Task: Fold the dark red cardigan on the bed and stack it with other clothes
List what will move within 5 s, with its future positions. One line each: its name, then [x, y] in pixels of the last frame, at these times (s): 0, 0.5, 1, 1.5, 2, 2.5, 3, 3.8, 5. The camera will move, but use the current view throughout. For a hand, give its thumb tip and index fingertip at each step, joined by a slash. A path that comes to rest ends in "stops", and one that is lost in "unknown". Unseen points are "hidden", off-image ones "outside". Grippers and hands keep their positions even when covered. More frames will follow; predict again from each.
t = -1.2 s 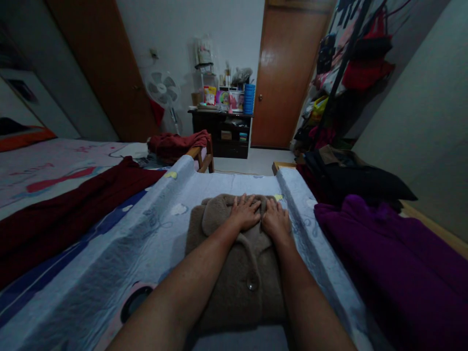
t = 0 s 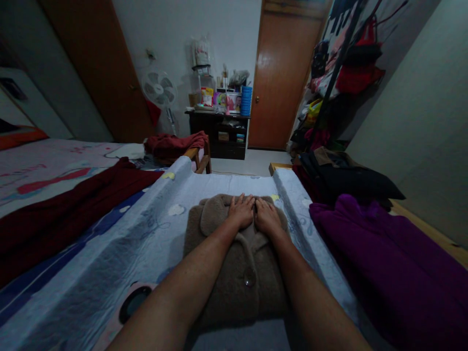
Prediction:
left hand: [253, 211]/[256, 199] [241, 206]/[247, 199] [217, 204]/[222, 202] [223, 207]/[224, 196] [231, 223]/[226, 208] [226, 218]/[223, 205] [201, 251]/[193, 233] [199, 260]/[195, 252] [199, 239]/[212, 241]
right hand: [257, 212]/[256, 201] [257, 225]/[251, 220] [230, 235]/[229, 226] [244, 218]/[240, 219] [248, 216]/[253, 205] [257, 240]/[257, 226] [273, 272]/[270, 250] [281, 255]/[288, 237] [274, 235]/[270, 230]

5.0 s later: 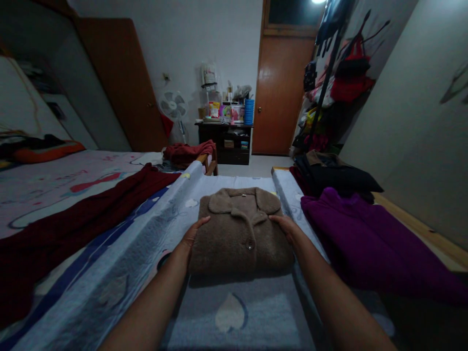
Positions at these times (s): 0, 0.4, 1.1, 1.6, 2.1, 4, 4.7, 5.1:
folded brown fuzzy jacket: [241, 230] [245, 230] [355, 219] [406, 237] [396, 240] [371, 232] stops
left hand: [211, 218]/[221, 222] [210, 217]/[221, 218] [310, 196]/[319, 195] [368, 213]/[367, 207] [321, 190]/[341, 195] [386, 226]/[374, 216] [379, 226]/[364, 212] [320, 241]/[315, 221]
right hand: [269, 218]/[266, 216] [278, 213]/[274, 209] [405, 205]/[391, 194] [454, 226]/[430, 219] [442, 231]/[422, 234] [374, 210]/[372, 204] [370, 214]/[372, 207] unknown

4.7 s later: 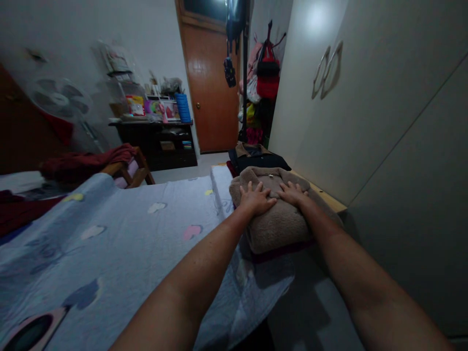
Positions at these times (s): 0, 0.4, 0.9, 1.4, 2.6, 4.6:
dark red cardigan: [15, 211] [15, 211] [15, 211] [15, 211] [15, 211] outside
left hand: [276, 200]/[271, 191] [232, 229]/[230, 211] [168, 266]/[168, 250] [167, 268]/[166, 251] [124, 297]/[137, 278] outside

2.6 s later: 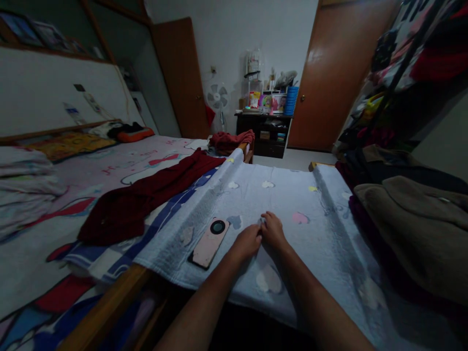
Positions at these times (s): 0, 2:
dark red cardigan: [150, 190] [212, 180]
left hand: [260, 238]/[265, 230] [214, 189]/[217, 181]

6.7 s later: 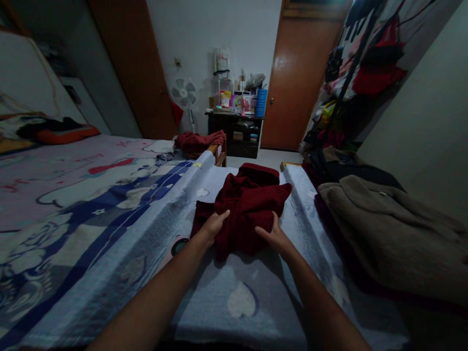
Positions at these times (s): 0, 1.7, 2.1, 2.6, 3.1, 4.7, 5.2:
dark red cardigan: [245, 210] [259, 209] [260, 223] [258, 229] [259, 227] [254, 222] [252, 226]
left hand: [234, 212]/[235, 208] [222, 201]/[218, 188] [259, 261]/[263, 235] [241, 235]/[235, 216] [202, 209]/[205, 197] [229, 165]/[227, 162] [237, 190]/[239, 186]
right hand: [258, 227]/[270, 210] [296, 182]/[296, 183] [285, 196]/[285, 189] [276, 226]/[261, 223] [315, 171]/[316, 167] [293, 173]/[291, 170] [273, 191]/[275, 187]

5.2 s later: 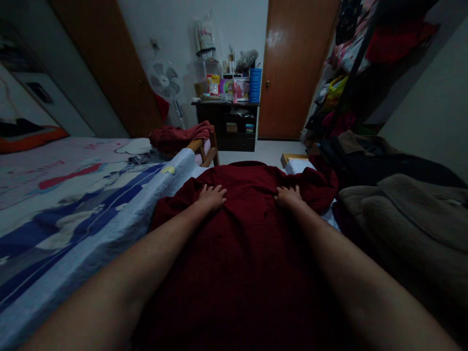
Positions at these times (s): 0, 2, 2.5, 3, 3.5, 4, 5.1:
dark red cardigan: [247, 249] hidden [234, 255] [233, 263] [233, 252] [237, 253] [240, 268]
left hand: [225, 200]/[228, 193] [225, 290]/[233, 258] outside/[241, 298] [184, 298]/[199, 278] [180, 300]/[195, 284] [195, 323]/[218, 279] outside/[227, 318]

